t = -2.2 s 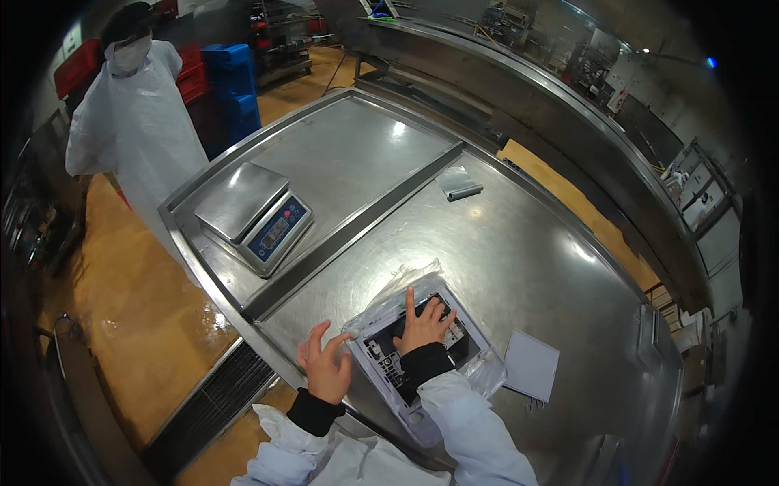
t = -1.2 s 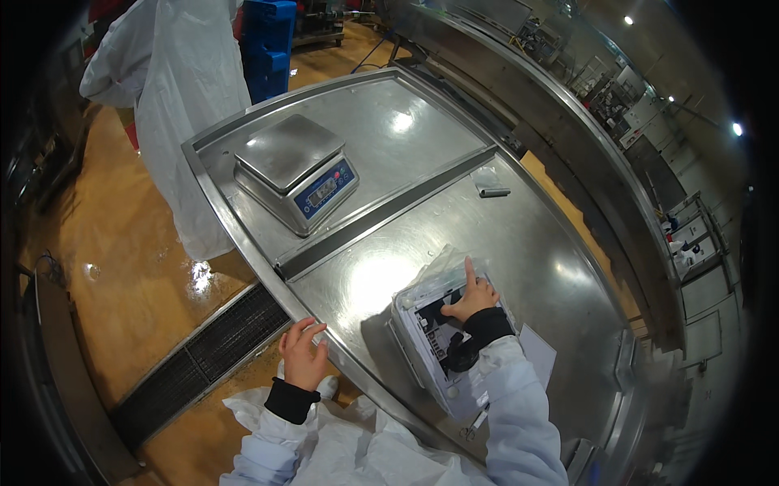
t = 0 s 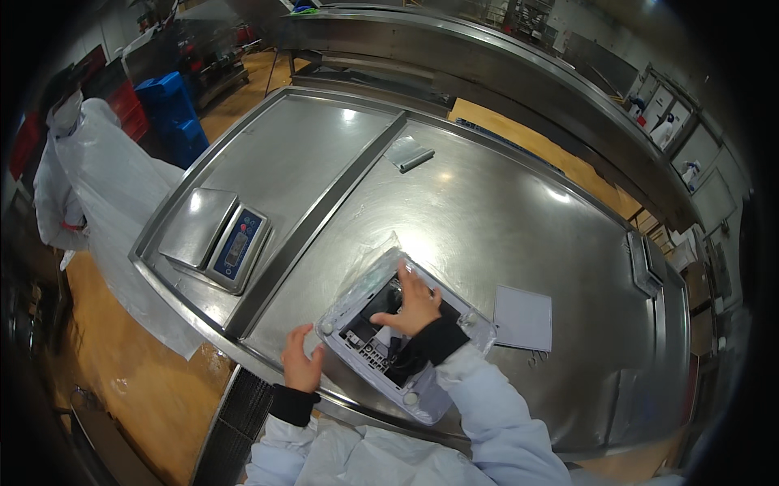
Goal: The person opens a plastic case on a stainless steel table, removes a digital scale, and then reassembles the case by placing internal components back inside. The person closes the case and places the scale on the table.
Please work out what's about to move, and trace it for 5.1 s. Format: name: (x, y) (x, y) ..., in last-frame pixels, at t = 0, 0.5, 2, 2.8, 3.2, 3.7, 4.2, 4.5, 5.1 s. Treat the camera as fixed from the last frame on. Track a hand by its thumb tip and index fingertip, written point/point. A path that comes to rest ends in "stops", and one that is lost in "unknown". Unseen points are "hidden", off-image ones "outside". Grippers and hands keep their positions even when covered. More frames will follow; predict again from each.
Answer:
grey plastic cover panel: (522, 320) (522, 320) (522, 320) (522, 320) (522, 320) (522, 320) (516, 313) (545, 276) (268, 331)
clear plastic wrap: (365, 270) (365, 270) (351, 290) (323, 301) (306, 298) stops
left hand: (320, 345)/(309, 326) (351, 305)/(354, 284) (361, 283)/(352, 274) (360, 310)/(356, 307) (310, 330)/(315, 309) (353, 364)/(367, 346) (338, 370)/(328, 367) (400, 348)/(402, 317) (247, 373)/(230, 355)
right hand: (382, 320)/(410, 261) (526, 351)/(536, 335) (407, 268)/(415, 251) (420, 278)/(422, 278) (500, 392)/(509, 384) (536, 357)/(540, 357) (544, 326)/(545, 325) (554, 274)/(553, 258) (412, 350)/(394, 339)

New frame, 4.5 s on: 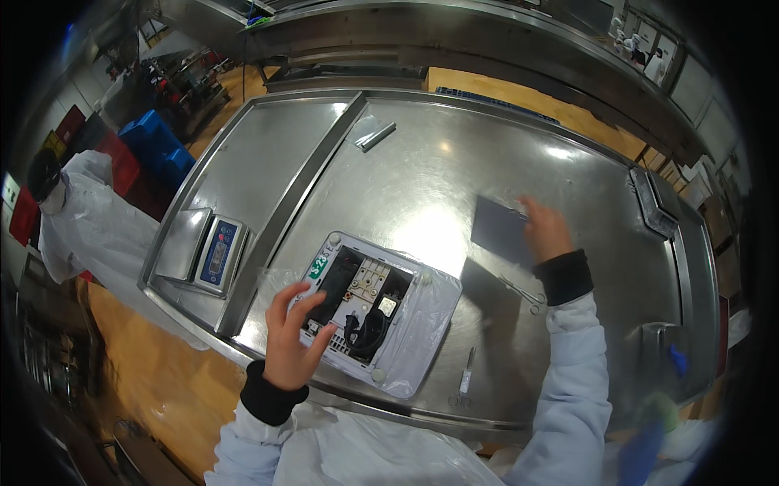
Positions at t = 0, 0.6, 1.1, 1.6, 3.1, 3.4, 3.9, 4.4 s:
grey plastic cover panel: (505, 231) (237, 325) (280, 347) (314, 358) (318, 380) (317, 385) (321, 378) (322, 378)
left hand: (330, 328)/(320, 297) (211, 362)/(201, 348) (257, 379)/(246, 368) (292, 386)/(278, 376) (305, 411)/(286, 400) (305, 416)/(287, 406) (308, 409)/(291, 399) (308, 410)/(292, 400)
right hand: (527, 227)/(522, 208) (364, 330)/(341, 320) (380, 349)/(367, 338) (383, 346)/(365, 327) unknown

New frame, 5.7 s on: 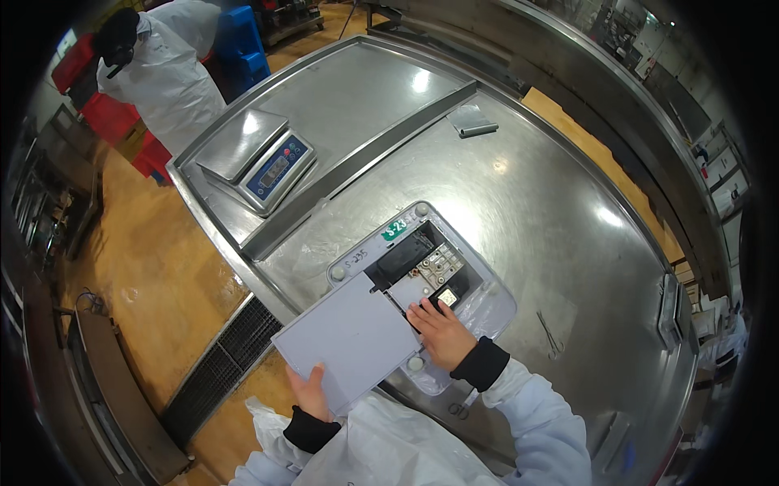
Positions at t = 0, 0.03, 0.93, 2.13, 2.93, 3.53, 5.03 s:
digital scale with grey plastic base: (425, 294) (425, 294) (424, 292) (422, 293) (423, 295) (416, 291) (407, 294)
grey plastic cover panel: (347, 341) (347, 341) (346, 330) (341, 312) (340, 312) (374, 295) (398, 287)
left hand: (320, 366)/(303, 350) (321, 365)/(303, 349) (321, 351)/(300, 335) (305, 326)/(296, 309) (309, 327)/(297, 309) (338, 318)/(326, 294) (353, 302)/(343, 296)
right hand: (423, 339)/(411, 312) (422, 339)/(411, 312) (408, 336)/(417, 310) (423, 332)/(452, 269) (415, 336)/(407, 311) (458, 271)/(477, 263) (444, 270)/(464, 262)

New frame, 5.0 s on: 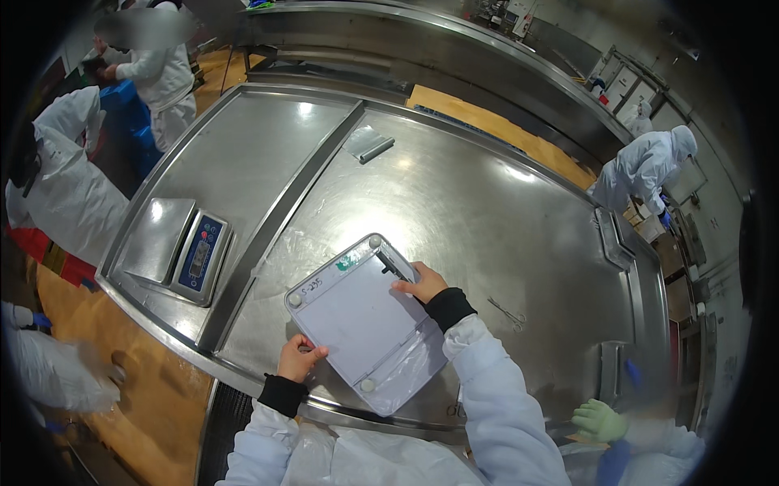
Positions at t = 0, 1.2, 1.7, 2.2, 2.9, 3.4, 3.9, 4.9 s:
digital scale with grey plastic base: (369, 323) (371, 325) (369, 325) (369, 326) (369, 323) (377, 317) (409, 302) (409, 287)
grey plastic cover panel: (359, 320) (363, 322) (363, 320) (364, 319) (367, 311) (390, 323) (428, 314) hidden
scissors with white band: (458, 406) (458, 406) (458, 406) (458, 406) (458, 406) (458, 406) (463, 389) (479, 336)
clear plastic wrap: (287, 258) (287, 258) (287, 258) (287, 258) (287, 258) (349, 231) (413, 269) (419, 266)
left hand: (325, 350)/(312, 349) (328, 357)/(311, 340) (329, 350)/(314, 336) (334, 347)/(315, 331) (315, 343)/(308, 313) (370, 331)/(364, 236) (410, 315)/(419, 250) (401, 312)/(391, 306)
right hand: (395, 287)/(408, 273) (402, 287)/(414, 275) (393, 275)/(414, 273) (388, 266)/(408, 265) (448, 332)/(447, 328) (451, 319)/(429, 308) (440, 347)/(447, 338) (485, 368)/(469, 364)

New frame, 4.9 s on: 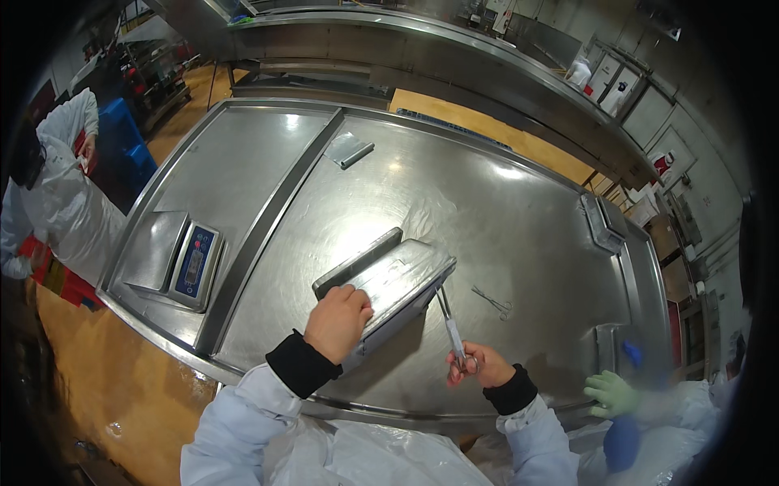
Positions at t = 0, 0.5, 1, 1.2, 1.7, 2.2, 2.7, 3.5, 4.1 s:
digital scale with grey plastic base: (383, 289) (384, 284) (389, 279) (387, 275) (389, 277) (396, 297) (388, 295) (357, 304) (358, 324)
scissors with white band: (453, 333) (449, 334) (439, 290) (436, 284) (425, 276) (457, 366) stops
clear plastic wrap: (396, 267) (408, 259) (411, 259) (408, 256) (403, 257) (406, 256) (366, 246) (266, 396) (287, 341)
left hand: (377, 312)/(367, 308) (403, 286)/(398, 284) (408, 296)/(412, 290) (405, 286)/(406, 282) (387, 275)/(386, 275) (387, 268)/(376, 244) (356, 253)/(346, 254) (232, 385)/(197, 373) (252, 309)/(252, 315)
right hand: (462, 363)/(448, 360) (468, 361)/(446, 362) (456, 309)/(449, 325) (454, 301)/(454, 316) (438, 295)/(436, 305) (464, 379)/(463, 377) (407, 255)/(414, 227) (369, 237)/(356, 218) (412, 291)/(395, 286)

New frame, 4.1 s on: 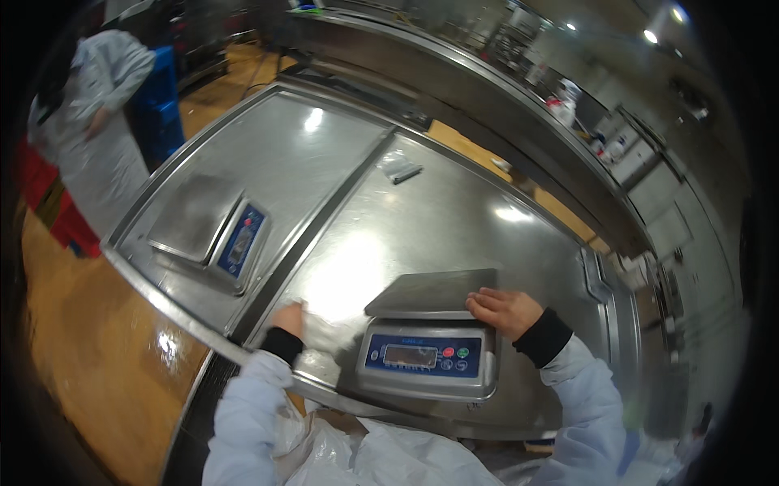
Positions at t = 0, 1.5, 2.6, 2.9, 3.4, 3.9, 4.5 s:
digital scale with grey plastic base: (428, 334) (416, 336) (410, 314) (400, 314) (412, 311) (415, 308) (338, 305)
clear plastic wrap: (310, 340) (299, 334) (304, 315) (292, 316) (199, 348) (214, 313) (178, 421)
left hand: (288, 302)/(285, 308) (350, 355)/(348, 349) (363, 300)/(347, 303) (345, 288)/(333, 288) (202, 363)/(189, 348) (244, 311)/(225, 292) (180, 430)/(170, 420)
right hand: (481, 312)/(470, 305) (461, 356)/(466, 334) (437, 356)/(451, 341) (447, 349)/(459, 325) (463, 292)/(468, 294) (448, 283)/(452, 265) (384, 297)/(407, 277)

